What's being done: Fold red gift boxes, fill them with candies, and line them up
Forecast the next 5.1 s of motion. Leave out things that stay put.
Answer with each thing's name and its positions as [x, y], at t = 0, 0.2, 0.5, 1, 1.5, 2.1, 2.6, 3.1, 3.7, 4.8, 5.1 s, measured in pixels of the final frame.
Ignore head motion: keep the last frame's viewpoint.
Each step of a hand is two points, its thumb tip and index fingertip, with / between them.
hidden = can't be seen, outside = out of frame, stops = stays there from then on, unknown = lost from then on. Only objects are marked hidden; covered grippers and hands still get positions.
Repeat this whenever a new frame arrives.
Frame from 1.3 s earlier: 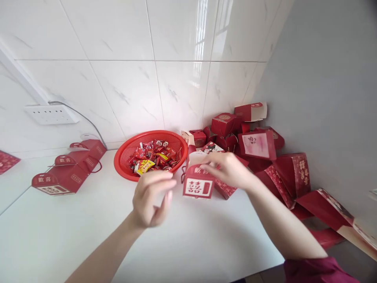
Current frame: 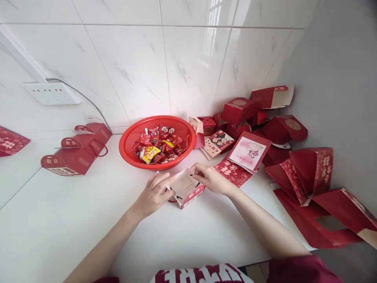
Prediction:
red gift box with white interior and cord handles: [186, 189] [188, 194] [188, 196] [189, 199] [184, 194] [184, 197] [180, 198] [182, 199] [179, 198] [180, 195] [180, 195]
left hand: [170, 192]/[174, 193] [177, 201]/[173, 207] [177, 207]/[173, 207] [178, 207]/[183, 181] [177, 178]/[177, 185] [173, 187]/[180, 173] [171, 181]/[176, 182] [170, 180]/[177, 179] [165, 180]/[171, 178] [149, 139]/[149, 142] [161, 161]/[158, 162]
right hand: [194, 177]/[192, 174] [192, 186]/[191, 183] [201, 205]/[196, 201] [204, 213]/[198, 206] [193, 206]/[190, 205] [195, 186]/[203, 192] [192, 188]/[198, 199] [188, 175]/[189, 175] [188, 171]/[190, 174] [205, 145]/[206, 151] [207, 144]/[208, 150]

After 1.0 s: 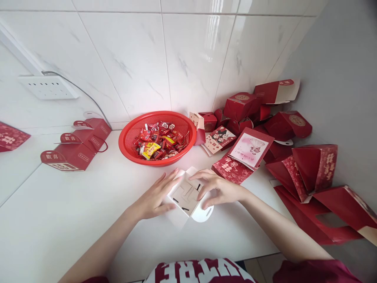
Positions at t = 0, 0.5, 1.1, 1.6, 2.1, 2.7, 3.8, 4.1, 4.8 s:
red gift box with white interior and cord handles: [188, 195] [184, 190] [184, 194] [180, 194] [182, 195] [179, 194] stops
left hand: [177, 203]/[182, 177] [176, 174]/[177, 181] [173, 183]/[180, 170] [170, 177]/[176, 178] [170, 176]/[177, 175] [165, 176]/[171, 174] [148, 135]/[149, 138] [161, 157]/[158, 158] [171, 157]/[169, 155]
right hand: [204, 209]/[198, 202] [193, 202]/[190, 201] [195, 182]/[203, 188] [192, 184]/[198, 195] [188, 171]/[189, 171] [187, 167]/[189, 170] [206, 141]/[206, 147] [208, 139]/[208, 146] [213, 138]/[212, 146]

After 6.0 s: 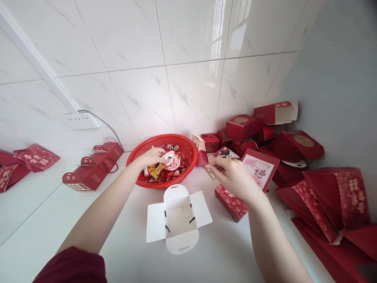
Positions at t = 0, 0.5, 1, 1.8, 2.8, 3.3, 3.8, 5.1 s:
round red and white cartoon candy packet: [171, 160] [175, 163] [173, 169] [174, 173] [177, 174] [179, 179] [188, 169] [171, 179]
left hand: [171, 163]/[169, 159] [172, 159]/[172, 157] [177, 176]/[181, 169] [177, 178]/[182, 171] [176, 182]/[176, 184] [175, 184]/[167, 189] [155, 175]/[157, 174] [139, 169]/[135, 161]
right hand: [211, 166]/[217, 176] [190, 173]/[190, 168] [180, 175]/[183, 181] [179, 176]/[177, 175] [182, 171]/[184, 165] [184, 176]/[184, 176] [194, 161]/[193, 160] [167, 159]/[164, 162]

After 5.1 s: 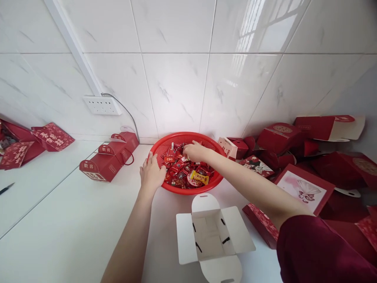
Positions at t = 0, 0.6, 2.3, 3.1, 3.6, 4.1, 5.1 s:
dark red candy packet with round emblem: hidden hidden hidden [188, 162] [224, 223] [208, 246] [212, 244]
left hand: [162, 165]/[156, 155] [163, 165]/[158, 156] [162, 164]/[158, 156] [165, 163]/[161, 155] [226, 256]/[219, 203] [224, 266]/[215, 213] [182, 143]/[179, 141]
right hand: [191, 159]/[186, 161] [188, 169]/[182, 167] [172, 186]/[171, 188] [185, 168]/[185, 165] [229, 226]/[218, 227] [219, 246]/[213, 246] [255, 221]/[251, 228]

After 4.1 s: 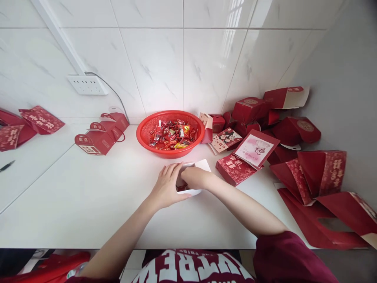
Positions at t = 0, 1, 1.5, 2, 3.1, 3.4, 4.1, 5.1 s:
red candy packet with white label: hidden hidden hidden hidden hidden hidden [162, 137] [186, 141]
left hand: [190, 194]/[186, 163] [162, 117]/[160, 117] [162, 116]/[162, 121] unknown
right hand: [189, 186]/[186, 187] [199, 150]/[199, 157] [207, 139]/[205, 147] [205, 138]/[205, 147] [215, 141]/[219, 149] [221, 140]/[222, 147] [215, 141]/[220, 148] [189, 141]/[191, 147]

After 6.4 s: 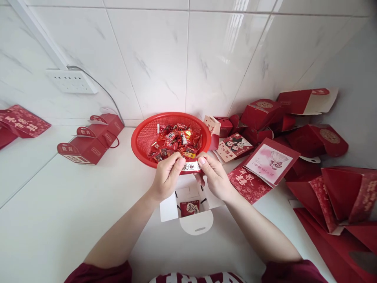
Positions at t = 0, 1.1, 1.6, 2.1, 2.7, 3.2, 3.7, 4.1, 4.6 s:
red gift box with white interior and cord handles: [192, 201] [192, 198] [196, 199] [190, 198] [187, 197] [185, 194] stops
red candy packet with white label: [191, 167] [188, 193] [187, 192] stops
small orange-red wrapped candy: hidden hidden hidden hidden hidden hidden hidden [170, 140] [181, 157]
left hand: [183, 158]/[179, 172] [180, 185]/[180, 185] [190, 217]/[192, 175] [182, 212]/[194, 173] [177, 212]/[189, 173] [173, 213]/[188, 173] [176, 211]/[191, 180] [159, 153]/[161, 154] [181, 163]/[175, 170]
right hand: [199, 158]/[198, 172] [197, 187]/[186, 187] [187, 204]/[179, 195] [191, 169]/[187, 174] [163, 147]/[162, 143] [161, 147]/[160, 142] [161, 156]/[160, 151] [174, 142]/[166, 141] [184, 164]/[183, 161]

